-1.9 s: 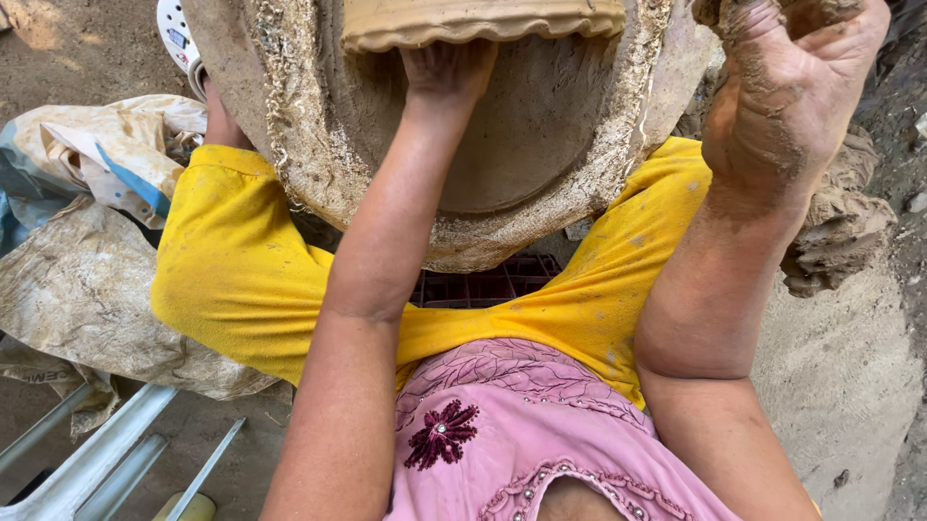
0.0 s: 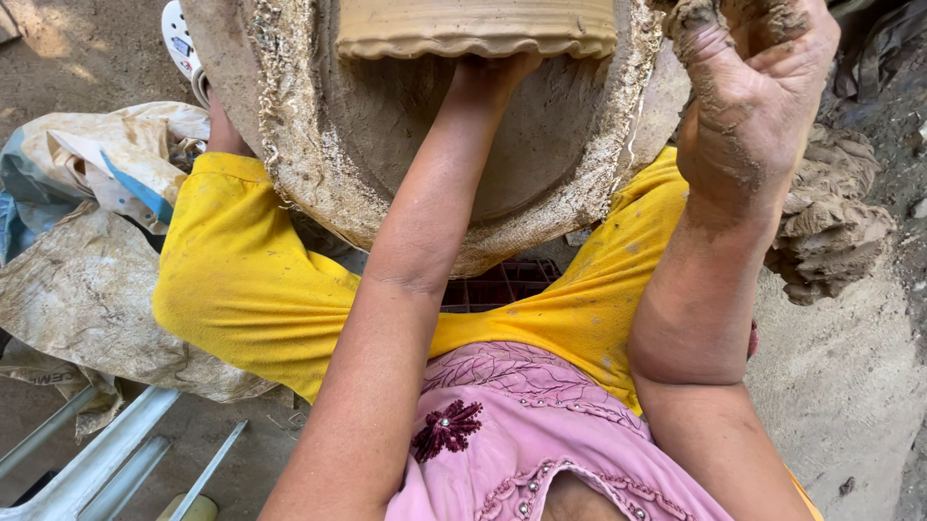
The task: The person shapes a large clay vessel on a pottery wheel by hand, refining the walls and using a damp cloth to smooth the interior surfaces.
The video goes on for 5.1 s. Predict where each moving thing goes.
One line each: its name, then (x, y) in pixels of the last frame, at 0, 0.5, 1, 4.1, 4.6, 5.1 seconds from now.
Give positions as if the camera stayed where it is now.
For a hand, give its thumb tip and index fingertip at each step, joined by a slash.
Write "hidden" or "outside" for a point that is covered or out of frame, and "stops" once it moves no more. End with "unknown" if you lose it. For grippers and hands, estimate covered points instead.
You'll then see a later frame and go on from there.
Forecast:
right hand: (690, 26)/outside outside (754, 43)/(782, 50) (403, 30)/outside unknown

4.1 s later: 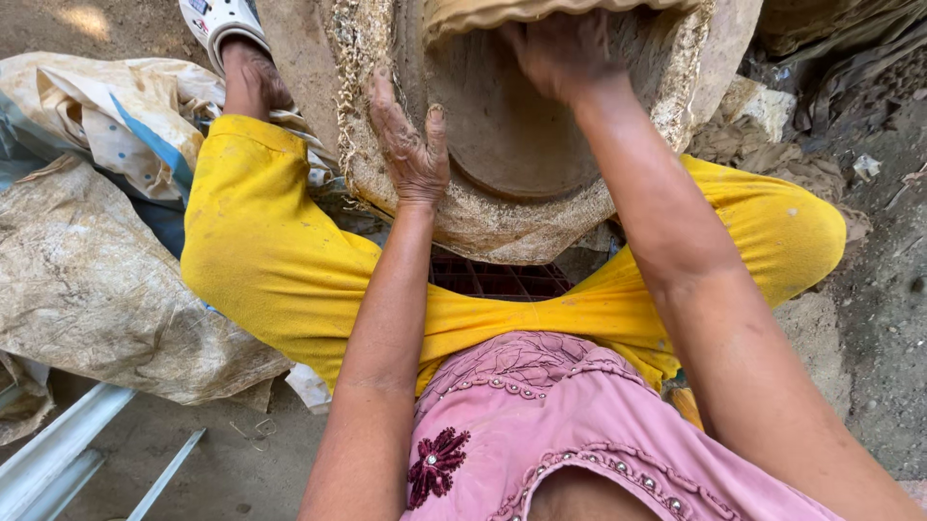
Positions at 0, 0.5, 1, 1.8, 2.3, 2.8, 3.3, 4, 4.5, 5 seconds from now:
small lump of wet clay: hidden hidden hidden hidden hidden hidden hidden (515, 266) (602, 225) (651, 221)
left hand: (436, 109)/(380, 72) (437, 105)/(382, 70) (442, 105)/(388, 67) (427, 103)/(374, 65) (427, 101)/(375, 62) (425, 99)/(373, 60) (408, 80)/(352, 37) (398, 277)/(459, 213) (383, 53)/(387, 49) unknown

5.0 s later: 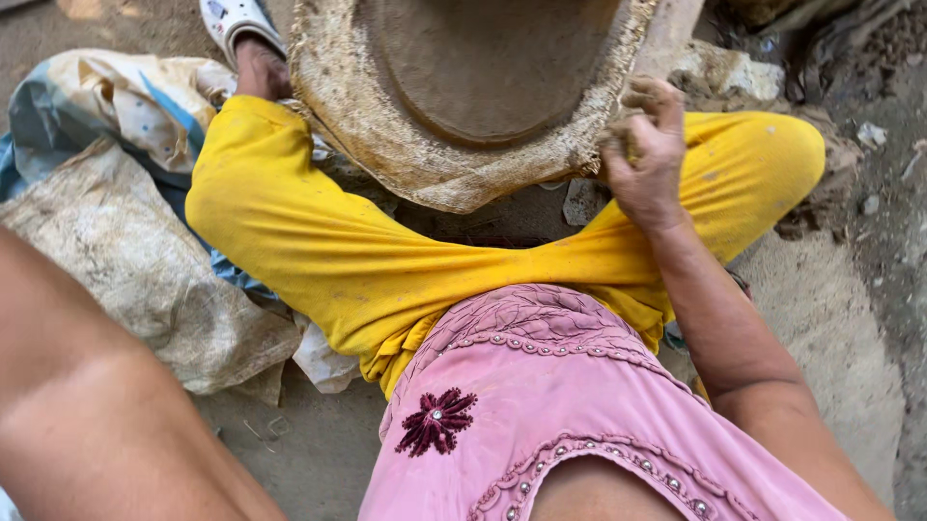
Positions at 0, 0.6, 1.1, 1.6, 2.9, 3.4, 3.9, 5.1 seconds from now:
large clay vessel with scalloped rim: (490, 51) (490, 51) (499, 34) (503, 36) (518, 55) (519, 53) (516, 50) (492, 42)
board covered in frayed woven sack: (463, 177) (463, 177) (474, 153) (483, 145) (495, 136) (494, 128) (495, 116) (484, 97)
round pottery wheel: (490, 69) (490, 69) (487, 57) (490, 57) (477, 75) (475, 76) (475, 78) (477, 86)
right hand: (607, 134)/(610, 132) (710, 54)/(710, 26) unknown

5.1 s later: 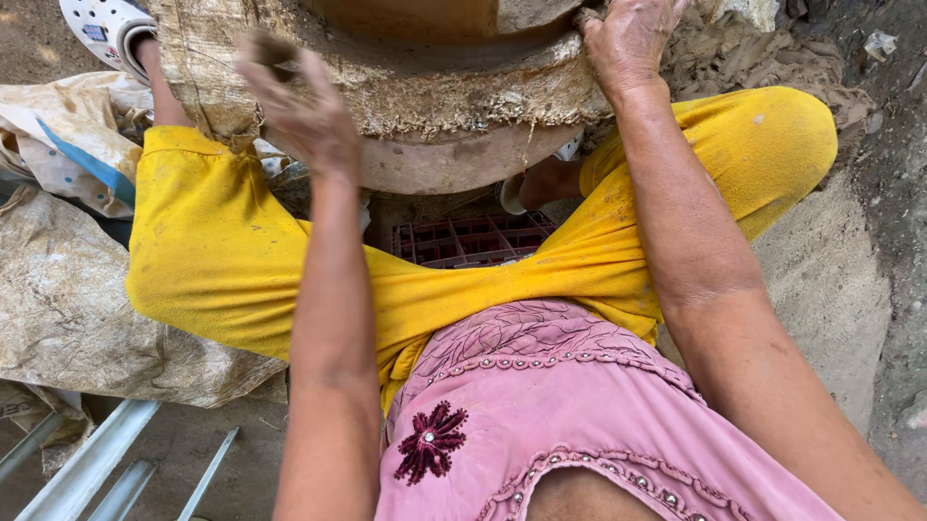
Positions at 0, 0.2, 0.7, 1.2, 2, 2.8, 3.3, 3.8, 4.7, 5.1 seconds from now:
large clay vessel with scalloped rim: (435, 20) (433, 23) (427, 24) (419, 10) outside (505, 38) (461, 52) (450, 65) (459, 57) (459, 57)
board covered in frayed woven sack: (435, 98) (435, 105) (432, 108) (441, 105) (442, 115) (483, 198) (462, 205) (431, 202) (402, 194) (402, 194)
round pottery wheel: (427, 75) (428, 80) (424, 79) (424, 69) (432, 51) (442, 75) (429, 78) (448, 84) (473, 80) (473, 80)
small lump of wet clay: hidden hidden hidden hidden (633, 115) (644, 186) (649, 176) (639, 159) outside (921, 187)
left hand: (315, 56)/(289, 43) (280, 56)/(229, 41) (316, 67)/(258, 57) (353, 73)/(295, 66) (286, 32)/(227, 7) (305, 90)/(220, 77) (294, 102)/(217, 112) (247, 69)/(164, 61) (276, 56)/(195, 14) (473, 85)/(430, 18)
right hand: (596, 27)/(615, 3) (585, 27)/(605, 6) (562, 29)/outside (544, 31)/(562, 7) (595, 132)/(603, 102) (611, 194)/(627, 143) (625, 165)/(627, 154) (627, 144)/(628, 133) outside outside

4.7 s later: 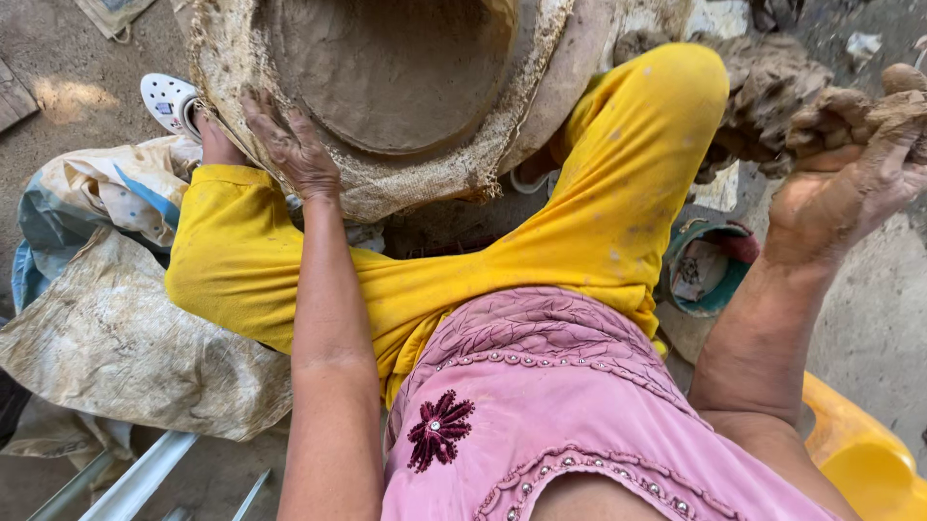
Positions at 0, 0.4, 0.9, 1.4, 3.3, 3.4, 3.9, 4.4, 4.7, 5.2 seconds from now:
large clay vessel with scalloped rim: (391, 58) (391, 58) (391, 58) (391, 58) (421, 9) (419, 15) (414, 67) stops
board covered in frayed woven sack: (391, 182) (391, 182) (391, 182) (391, 182) (394, 156) (404, 154) (391, 182) stops
round pottery wheel: (406, 80) (406, 80) (406, 80) (406, 80) (416, 46) (428, 47) (428, 85) stops
small lump of wet clay: (862, 124) (827, 106) (834, 103) (832, 111) hidden hidden hidden (852, 203) (844, 197) (847, 206)
left hand: (297, 111)/(244, 92) (442, 111)/(392, 59) (510, 91)/(468, 20) (505, 87)/(468, 21) (270, 109)/(216, 109) (277, 112)/(221, 114) (293, 108)/(229, 92) (261, 109)/(206, 116) (257, 102)/(188, 105) (257, 149)/(202, 161)
right hand: (902, 114)/(884, 92) (851, 97)/(837, 91) (850, 108)/(837, 98) (849, 119)/(827, 112) outside (798, 135)/(875, 86) (869, 136)/(848, 132) (828, 213)/(842, 185) (817, 209)/(830, 185) (821, 218)/(830, 193)

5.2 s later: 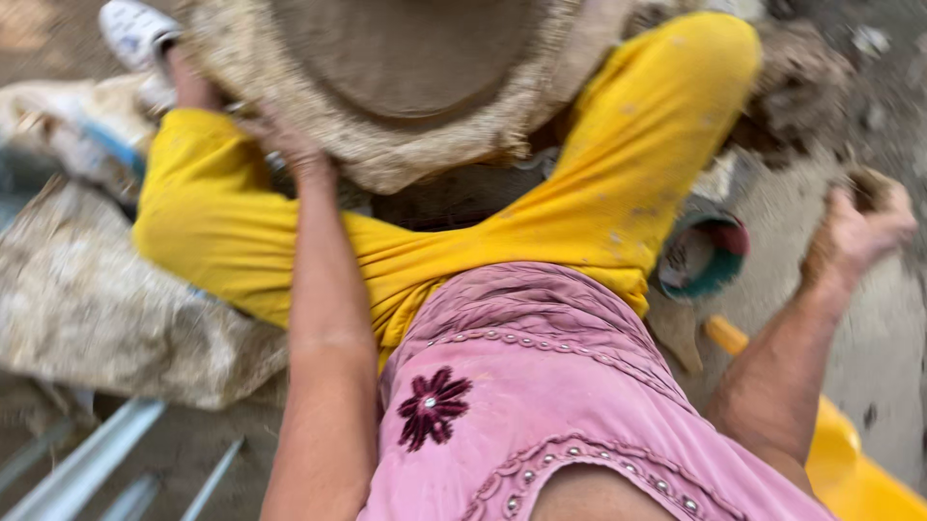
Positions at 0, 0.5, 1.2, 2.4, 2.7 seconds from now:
left hand: (251, 101)/(192, 112) (181, 89)/(161, 92) (334, 139)/(278, 97) (309, 79)/(235, 26) (327, 72)/(257, 59)
right hand: (835, 203)/(847, 177) (711, 230)/(714, 222) (688, 215)/(682, 214) (682, 211)/(677, 210) (677, 202)/(671, 202)

